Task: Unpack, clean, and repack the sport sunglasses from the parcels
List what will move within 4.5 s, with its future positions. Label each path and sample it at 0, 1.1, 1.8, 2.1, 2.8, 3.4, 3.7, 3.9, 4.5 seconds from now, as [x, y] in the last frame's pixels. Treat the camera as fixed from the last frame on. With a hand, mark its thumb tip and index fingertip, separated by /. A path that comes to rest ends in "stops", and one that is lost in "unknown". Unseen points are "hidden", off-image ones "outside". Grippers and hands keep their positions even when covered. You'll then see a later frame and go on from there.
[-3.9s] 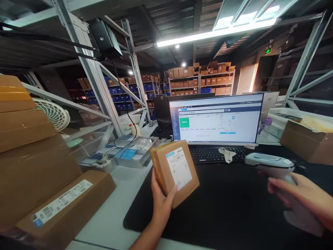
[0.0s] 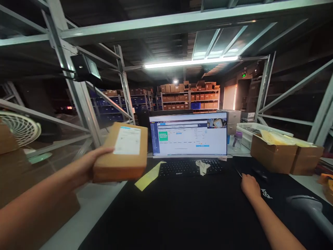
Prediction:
small cardboard parcel with yellow tape: [122, 153] [153, 229] [151, 227] [155, 226] [154, 228] [156, 234] [152, 242] [156, 240] [149, 209]
black craft knife: [240, 174] [149, 187] [155, 196] [157, 201] [170, 185] [176, 185] [183, 214] [188, 207] [197, 190]
left hand: [118, 145]/[117, 150] [147, 247]/[145, 222] [153, 243]/[144, 224] [159, 236]/[152, 216] outside/[138, 243] [147, 223]/[147, 223] [160, 208]/[166, 192] [161, 206]/[164, 195] [140, 196]/[137, 177]
right hand: [244, 180]/[243, 177] [171, 189]/[168, 183] unknown

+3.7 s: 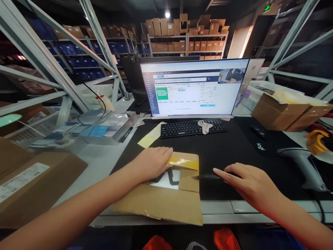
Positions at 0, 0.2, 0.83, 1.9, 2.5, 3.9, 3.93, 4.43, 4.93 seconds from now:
small cardboard parcel with yellow tape: [166, 186] [169, 185] [157, 166] [155, 173] hidden [146, 176] [146, 177] [157, 179] [163, 182]
black craft knife: [212, 176] [214, 168] [231, 148] [165, 209] [185, 186] hidden hidden hidden hidden
left hand: [170, 163]/[174, 150] [171, 161]/[172, 151] [149, 155]/[140, 137] [142, 159]/[133, 140] unknown
right hand: [232, 175]/[216, 168] [236, 167]/[218, 163] [242, 158]/[236, 144] [201, 207]/[181, 196] [211, 187]/[197, 176] [157, 184]/[153, 181] [156, 181]/[152, 178] [170, 190]/[168, 169] [190, 208]/[180, 161]

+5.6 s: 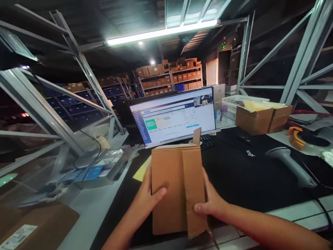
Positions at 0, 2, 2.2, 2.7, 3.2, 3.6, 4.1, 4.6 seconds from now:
small cardboard parcel with yellow tape: [178, 189] hidden [72, 211] stops
silver box sleeve with sunglasses print: hidden [173, 197] [174, 196] [172, 194] [176, 183] [175, 177] [169, 170] [174, 175]
right hand: [199, 211]/[196, 162] [193, 195]/[189, 167] [193, 195]/[190, 166] [193, 196]/[190, 164] [203, 167]/[203, 176] [198, 160]/[191, 170] [195, 174]/[190, 160] [194, 165]/[194, 164]

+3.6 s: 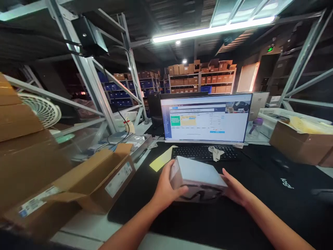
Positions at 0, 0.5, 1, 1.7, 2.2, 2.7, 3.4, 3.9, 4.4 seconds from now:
silver box sleeve with sunglasses print: [198, 181] [184, 173] [187, 180] [188, 189] [186, 191] [187, 177] [174, 174] [163, 169] [164, 169]
left hand: [186, 187]/[174, 161] [165, 167]/[170, 167] [169, 176]/[168, 167] [164, 190]/[172, 164] [172, 185]/[174, 166] [177, 187]/[172, 162] [158, 181]/[156, 154] [158, 181]/[158, 146] [152, 186]/[157, 151]
right hand: [220, 169]/[209, 178] [217, 184]/[212, 167] [214, 174]/[213, 172] [214, 188]/[211, 194] [212, 193]/[212, 189] [230, 175]/[232, 171] [238, 179]/[235, 172] [246, 189]/[236, 158] [235, 181]/[234, 157]

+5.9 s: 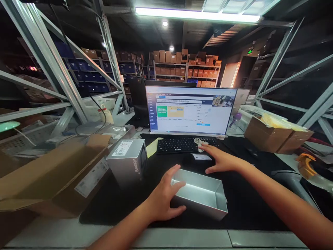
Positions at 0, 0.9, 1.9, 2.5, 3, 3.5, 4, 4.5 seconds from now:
silver inner box tray: [200, 194] [199, 193] [199, 198] [196, 197] [189, 181] [185, 177] [187, 176] [182, 173]
black zippered sunglasses case: hidden hidden [198, 160] [223, 143] [234, 165] [237, 171] stops
white instruction booklet: hidden [200, 147] [188, 179] [188, 179] [188, 179] [188, 179] [188, 179] hidden
left hand: [182, 209]/[186, 187] [180, 214]/[177, 179] [179, 216]/[176, 189] [177, 218]/[174, 189] [172, 198]/[167, 176] [170, 193]/[165, 173] [172, 198]/[166, 175] [173, 193]/[166, 173]
right hand: [208, 174]/[199, 148] [201, 147]/[200, 149] [207, 171]/[202, 165] [229, 141]/[220, 145] [235, 156]/[232, 160] [205, 157]/[204, 155] [201, 161]/[203, 161] [194, 171]/[189, 169]

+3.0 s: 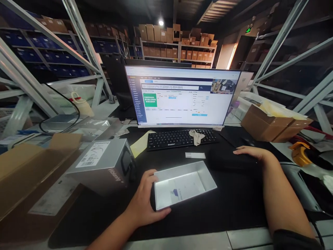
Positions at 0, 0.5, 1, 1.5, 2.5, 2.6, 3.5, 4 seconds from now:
silver inner box tray: [184, 185] [180, 181] [182, 181] [177, 175] [184, 149] stops
black zippered sunglasses case: [234, 161] [237, 168] [237, 168] [237, 168] [228, 154] [232, 153] [195, 192] [181, 179]
left hand: [165, 205]/[159, 181] [163, 200]/[155, 180] [165, 206]/[156, 181] [166, 199]/[157, 176] [187, 187]/[189, 181] [200, 209]/[197, 187] [190, 217]/[189, 173] [178, 196]/[173, 159]
right hand: [234, 150]/[230, 154] [202, 152]/[201, 149] [197, 156]/[199, 156] [190, 173]/[184, 170] [234, 162]/[232, 149] [235, 162]/[233, 147] [207, 189]/[196, 172] [206, 171]/[195, 168]

